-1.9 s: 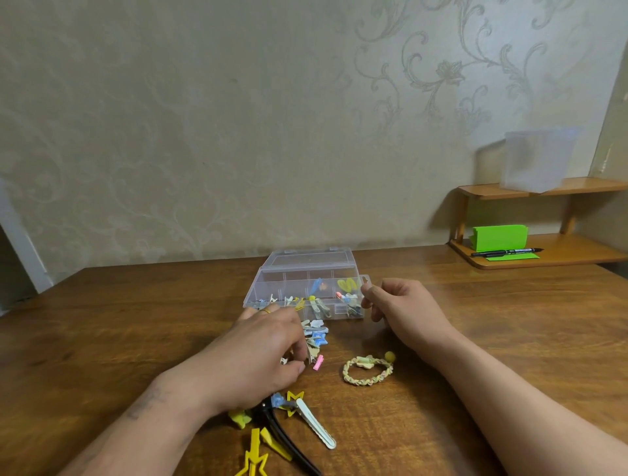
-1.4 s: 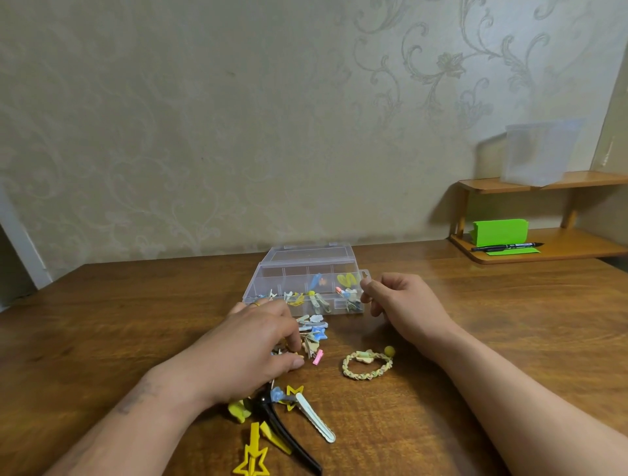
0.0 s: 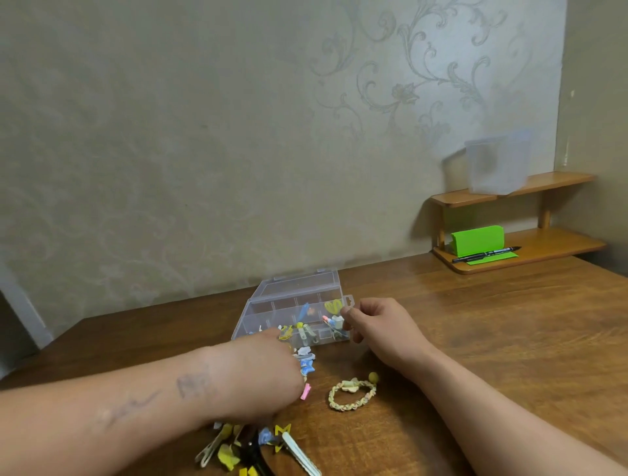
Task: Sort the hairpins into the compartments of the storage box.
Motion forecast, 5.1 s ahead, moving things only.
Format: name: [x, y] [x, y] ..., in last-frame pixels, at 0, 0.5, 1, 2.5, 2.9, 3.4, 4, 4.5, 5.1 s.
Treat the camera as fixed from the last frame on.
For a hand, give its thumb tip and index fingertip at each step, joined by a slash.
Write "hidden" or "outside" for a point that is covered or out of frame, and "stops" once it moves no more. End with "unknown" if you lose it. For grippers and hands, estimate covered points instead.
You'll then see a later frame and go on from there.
small pink clip: [305, 391] [305, 391] [308, 392] [325, 389] stops
small thin metal clip: hidden hidden hidden [324, 319] [306, 288] hidden hidden hidden hidden
right hand: [346, 304]/[346, 329] [345, 305]/[346, 329] [343, 307]/[345, 331] [347, 302]/[346, 326] [348, 302]/[350, 328] [347, 301]/[348, 327] [338, 315]/[343, 336] [307, 394]/[299, 384] [303, 429]/[302, 438]

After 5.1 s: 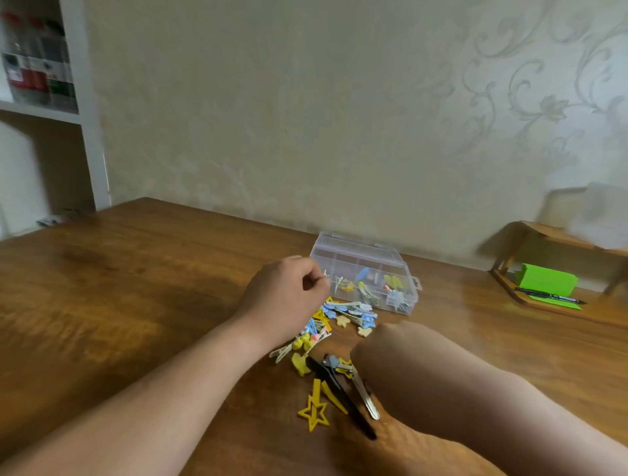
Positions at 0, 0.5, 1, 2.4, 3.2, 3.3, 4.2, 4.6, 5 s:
long white hair clip: [365, 396] [365, 396] [365, 396] [365, 396] [365, 396] [365, 396] [365, 396] [356, 382] [368, 373]
small hollow yellow star clip: [346, 369] [346, 369] [346, 369] [346, 369] [346, 369] [346, 369] hidden hidden [360, 353]
small blue flower clip: [332, 361] [332, 361] [332, 361] [332, 361] [332, 361] [332, 361] [332, 361] [345, 352] [358, 344]
left hand: [326, 279]/[317, 297] [322, 282]/[310, 301] [326, 299]/[316, 321] [291, 237]/[294, 254] [285, 239]/[289, 254] [287, 238]/[290, 254] [295, 261]/[302, 271] [295, 259]/[300, 271] [289, 255]/[296, 267]
right hand: [378, 371]/[374, 378] [375, 376]/[371, 376] outside/[375, 458] [394, 246]/[391, 249] [373, 261]/[376, 264] [380, 252]/[379, 260] [343, 367]/[341, 361] [352, 364]/[358, 360] [367, 352]/[375, 345]

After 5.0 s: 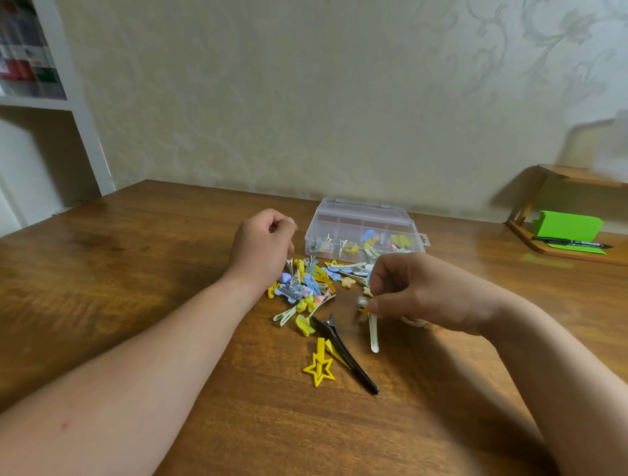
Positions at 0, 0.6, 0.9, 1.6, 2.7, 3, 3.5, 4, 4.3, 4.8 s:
long white hair clip: [374, 330] [380, 317] [378, 317] [376, 311] [387, 219] [375, 234] [381, 235] stops
small hollow yellow star clip: [365, 311] [374, 294] [374, 293] [367, 286] [354, 304] stops
small blue flower clip: [362, 302] [348, 306] stops
cream braided hair tie: [416, 322] [416, 322] [416, 322] [416, 322] [416, 322] [416, 322] [416, 322] [416, 322] [422, 315] [391, 245]
left hand: [287, 220]/[296, 232] [289, 221]/[296, 234] [290, 223]/[297, 236] [365, 295]/[353, 297] [317, 248]/[329, 260] [316, 245]/[328, 258] [313, 245]/[327, 258] [311, 246]/[328, 254] [312, 248]/[329, 255] [296, 232]/[309, 241]
right hand: [372, 309]/[379, 302] [387, 297]/[369, 293] [385, 298]/[365, 280] [380, 294]/[365, 259] [402, 194]/[394, 182] [385, 218]/[373, 210] [392, 201]/[382, 197] [460, 311]/[435, 300] [446, 325]/[436, 311] [408, 239]/[411, 237]

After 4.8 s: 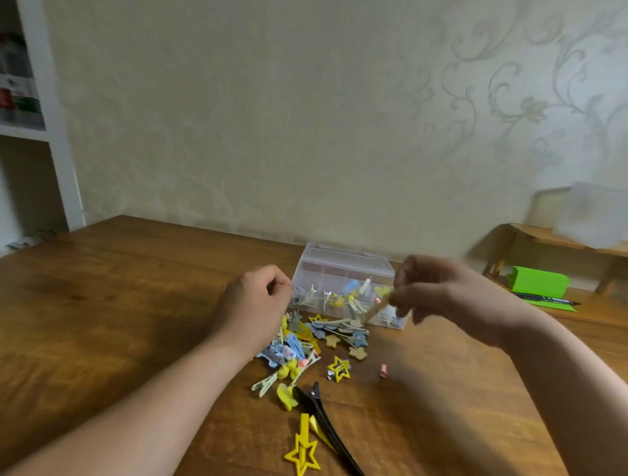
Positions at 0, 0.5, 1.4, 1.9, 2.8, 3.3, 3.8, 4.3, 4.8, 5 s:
cream braided hair tie: [379, 305] [322, 264] [309, 280] stops
beige flower clip: [358, 352] [358, 352] [358, 352] [358, 352] [366, 270] hidden hidden hidden hidden hidden
left hand: [280, 285]/[294, 295] [265, 276]/[278, 286] [273, 276]/[285, 285] [273, 280]/[285, 288] [281, 278]/[291, 287] [275, 275]/[287, 283] [277, 276]/[287, 286] [281, 272]/[288, 291] [284, 275]/[285, 293] [284, 277]/[286, 294]
right hand: [395, 300]/[398, 297] [322, 256]/[329, 253] [349, 253]/[346, 261] [367, 344]/[363, 336] [371, 269]/[365, 271] [355, 275]/[360, 277] [365, 277]/[374, 277] [377, 279]/[373, 289] [367, 331]/[357, 317] [366, 331]/[356, 320]

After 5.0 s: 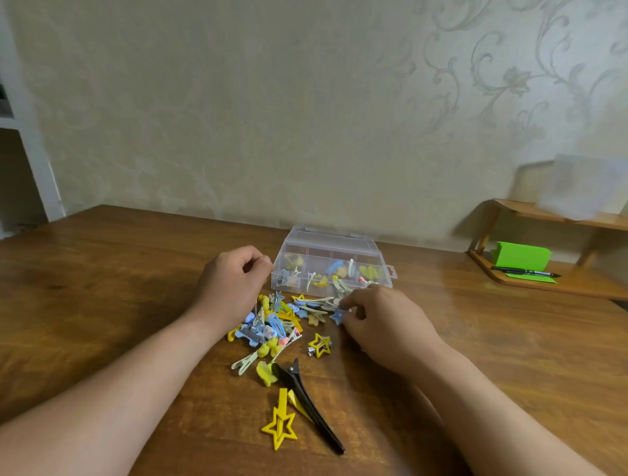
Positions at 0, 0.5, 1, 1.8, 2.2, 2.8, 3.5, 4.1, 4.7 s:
small pale hair clip: hidden hidden [338, 309] [358, 263] [322, 249] hidden hidden hidden hidden
right hand: [348, 308]/[338, 299] [330, 314]/[347, 315] [337, 317]/[344, 315] [356, 247]/[356, 246] [320, 245]/[326, 246] [323, 238]/[326, 245] [353, 352]/[360, 339] [365, 333]/[368, 333] [370, 335]/[376, 336]

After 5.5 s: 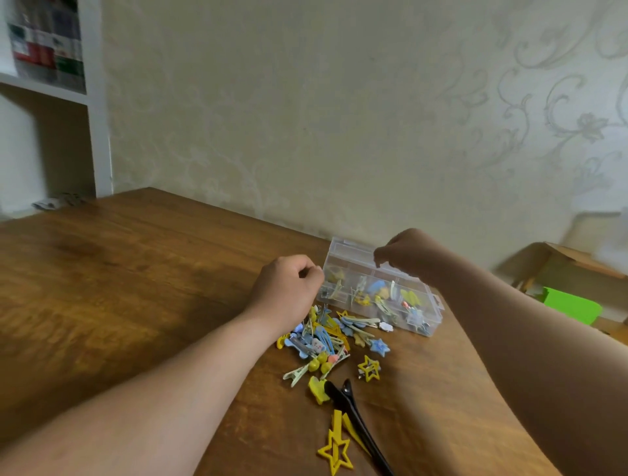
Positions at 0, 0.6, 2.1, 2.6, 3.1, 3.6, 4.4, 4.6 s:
blue star clip: [379, 346] [379, 346] hidden hidden [364, 288] [360, 302] stops
right hand: [378, 265]/[390, 269] [380, 274]/[385, 281] [382, 362]/[391, 356] [392, 281]/[397, 287] [362, 286]/[369, 292] [358, 287]/[372, 298] [381, 324]/[367, 315] [377, 324]/[362, 308]

